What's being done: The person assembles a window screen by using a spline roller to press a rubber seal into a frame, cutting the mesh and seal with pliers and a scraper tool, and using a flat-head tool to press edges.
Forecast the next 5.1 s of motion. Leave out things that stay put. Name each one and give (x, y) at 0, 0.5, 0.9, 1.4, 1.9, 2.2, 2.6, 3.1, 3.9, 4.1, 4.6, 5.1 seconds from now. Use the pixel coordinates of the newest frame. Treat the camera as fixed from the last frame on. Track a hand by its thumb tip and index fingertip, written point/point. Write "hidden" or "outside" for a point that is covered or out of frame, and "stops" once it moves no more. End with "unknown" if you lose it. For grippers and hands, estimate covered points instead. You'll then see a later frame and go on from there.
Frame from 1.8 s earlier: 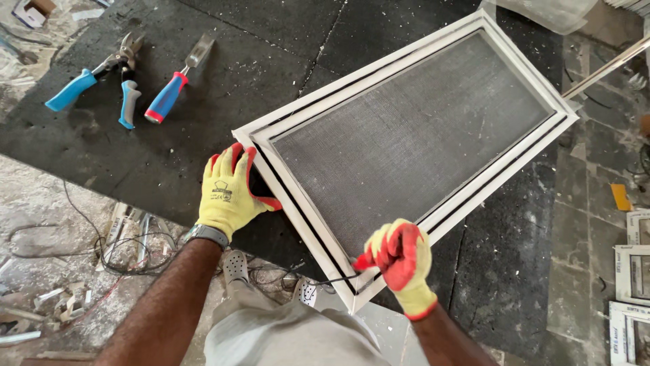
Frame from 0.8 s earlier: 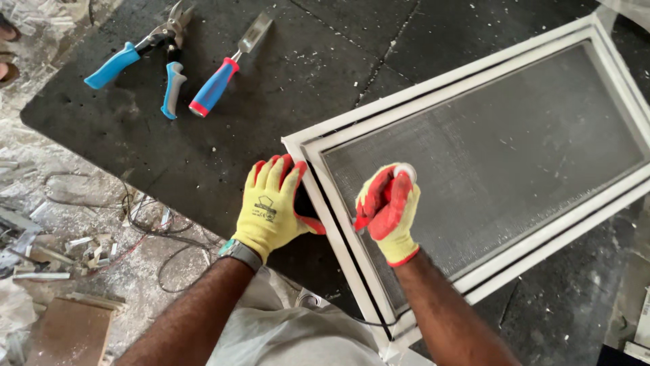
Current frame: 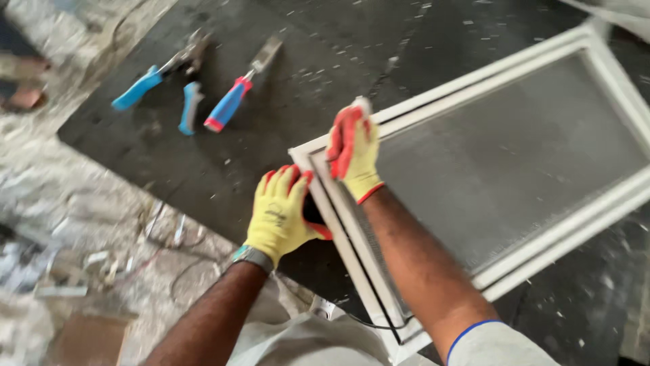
red spline roller: (347, 137) (409, 255) (449, 326) (460, 334) (456, 327) (452, 326) (427, 305) (406, 268) (437, 297) (484, 308) (552, 345) (548, 343)
left hand: (329, 232)/(311, 170) (318, 229)/(298, 172) (316, 229)/(297, 173) (319, 227)/(300, 172) (322, 229)/(300, 172) (322, 230)/(301, 171) (323, 230)/(302, 172) (324, 230)/(303, 173) (321, 232)/(300, 172) stops
right hand: (358, 109)/(342, 123) (424, 231)/(401, 248) (462, 317)/(434, 321) (476, 332)/(468, 294) (460, 333)/(491, 340) (476, 317)/(479, 291) (456, 263)/(427, 279) (397, 232)/(392, 236) (495, 278)/(469, 275) (603, 297)/(567, 310) outside outside/(649, 365)

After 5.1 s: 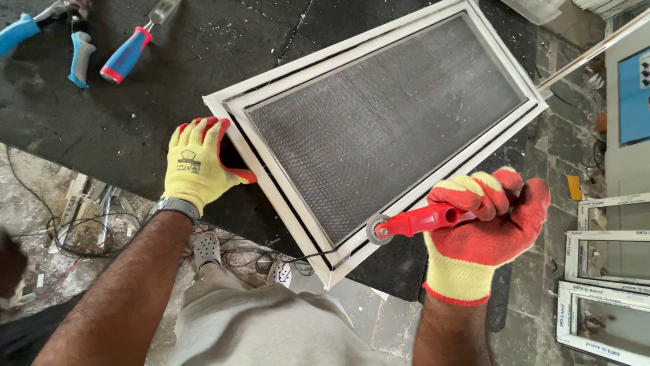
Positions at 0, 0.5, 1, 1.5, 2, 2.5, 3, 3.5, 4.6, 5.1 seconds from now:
red spline roller: (439, 217) (438, 215) (453, 204) (453, 198) (401, 208) (385, 217) (363, 231) (365, 238) (354, 221) (292, 140)
right hand: (536, 186)/(502, 214) (534, 189)/(505, 211) (576, 187)/(529, 182) (577, 191)/(529, 179) (421, 196)/(449, 174) (385, 208)/(415, 189) (366, 223)/(386, 198) (369, 236)/(367, 212) (356, 230)/(350, 213) (291, 146)/(289, 132)

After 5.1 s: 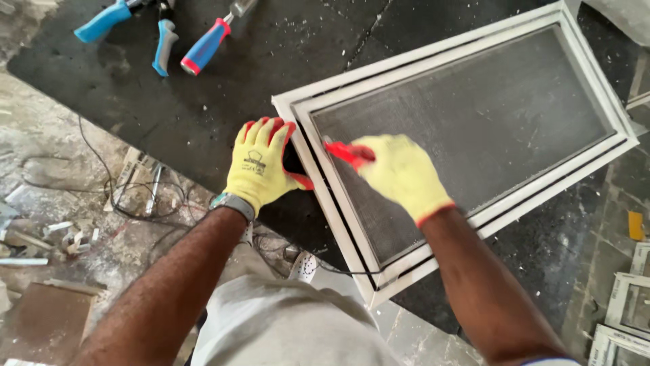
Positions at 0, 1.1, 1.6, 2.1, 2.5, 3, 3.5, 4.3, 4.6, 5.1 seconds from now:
red spline roller: (355, 156) (430, 245) (429, 235) (389, 243) (370, 182) (339, 117) (330, 103) (392, 209) (407, 254) (404, 251)
left hand: (310, 182)/(292, 121) (291, 182)/(301, 141) (293, 176)/(301, 139) (289, 171)/(300, 141) (289, 171)/(298, 139) (293, 173)/(303, 142) (290, 171)/(299, 139) (293, 176)/(303, 144) stops
right hand: (354, 162)/(352, 147) (429, 241)/(420, 219) (434, 225)/(441, 192) (382, 231)/(378, 238) (371, 168)/(361, 172) (340, 95)/(332, 108) (332, 73)/(318, 98) (402, 187)/(382, 201) (412, 228)/(398, 241) (400, 239)/(396, 253)

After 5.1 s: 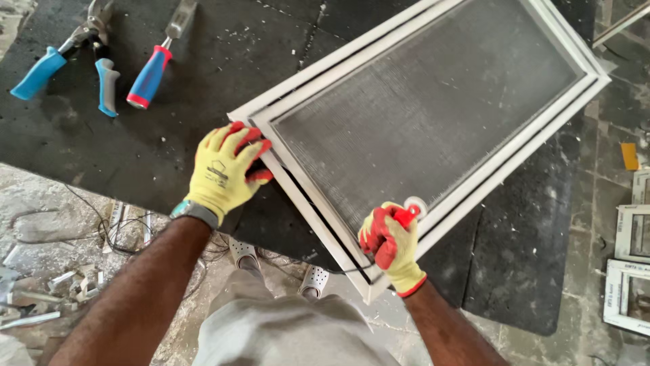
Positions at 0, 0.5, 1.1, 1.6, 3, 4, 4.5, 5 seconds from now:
red spline roller: (392, 226) (300, 109) (299, 94) hidden (450, 251) (445, 243) (476, 241) (411, 226)
black rubber spline cord: (330, 271) (330, 271) hidden hidden (284, 270) (228, 72) (232, 84) (225, 82)
left hand: (266, 176)/(267, 144) (264, 177)/(264, 143) (264, 178)/(261, 143) (267, 186)/(257, 151) (186, 272)/(193, 241) (252, 95)/(242, 89) (256, 105)/(249, 102) (253, 101)/(250, 99)
right hand: (385, 214)/(384, 229) (286, 100)/(292, 112) (286, 87)/(286, 87) unknown

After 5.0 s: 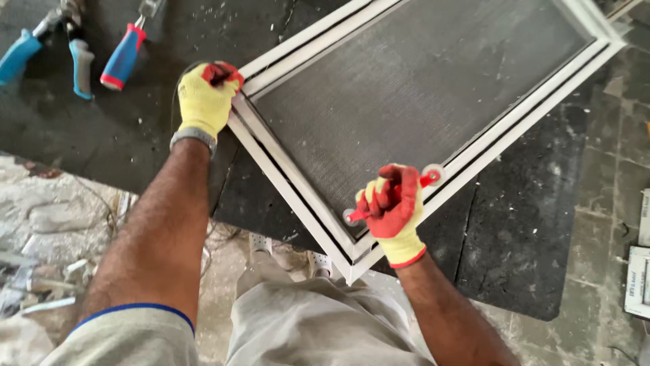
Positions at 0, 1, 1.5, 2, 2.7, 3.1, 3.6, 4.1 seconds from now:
red spline roller: (394, 195) (375, 181) (360, 189) (362, 191) (302, 123) (282, 97) (292, 108) (258, 61)
black rubber spline cord: (203, 63) (198, 69) (196, 70) (197, 69) (194, 74) stops
left hand: (236, 82)/(232, 80) (232, 77)/(229, 77) (232, 80)/(229, 80) (232, 77)/(228, 77) (233, 78)/(231, 79) (227, 73)/(227, 75) stops
right hand: (412, 171)/(384, 174) (383, 150)/(361, 165) (351, 168)/(343, 187) (356, 172)/(345, 186) (294, 108)/(292, 129) (273, 88)/(272, 105) (280, 86)/(281, 113) (240, 46)/(242, 69)

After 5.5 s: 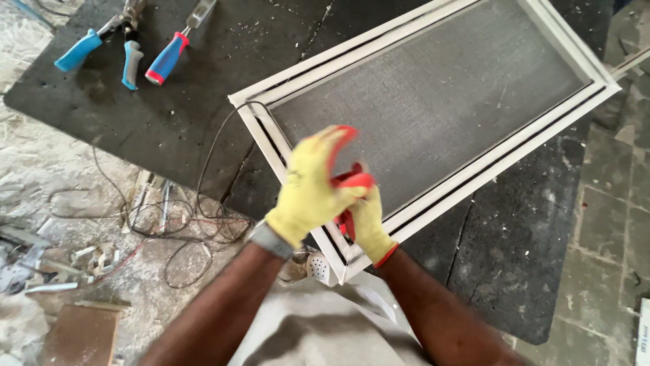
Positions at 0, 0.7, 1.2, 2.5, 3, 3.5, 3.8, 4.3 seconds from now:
red spline roller: (351, 203) (366, 205) (364, 202) (440, 243) (433, 241) (393, 205) (370, 191) (370, 191)
blue-handled tin snips: (115, 34) (115, 34) (115, 34) (115, 34) (96, 17) (123, 36) (165, 30) (226, 48)
chisel with blue and red handle: (181, 39) (181, 39) (181, 39) (181, 39) (187, 34) (222, 50) (217, 28) (217, 28)
left hand: (360, 183)/(345, 136) (394, 190)/(378, 181) (386, 185)/(371, 178) (180, 71)/(156, 40) (167, 56)/(155, 40) (104, 48)/(88, 44) (143, 47)/(139, 37) (208, 85)/(208, 73)
right hand: (339, 184)/(338, 176) (380, 186)/(364, 179) (367, 190)/(355, 186) (431, 239)/(448, 226) (418, 257)/(442, 251) (393, 216)/(414, 212) (275, 145)/(302, 115) (228, 152)/(294, 105)

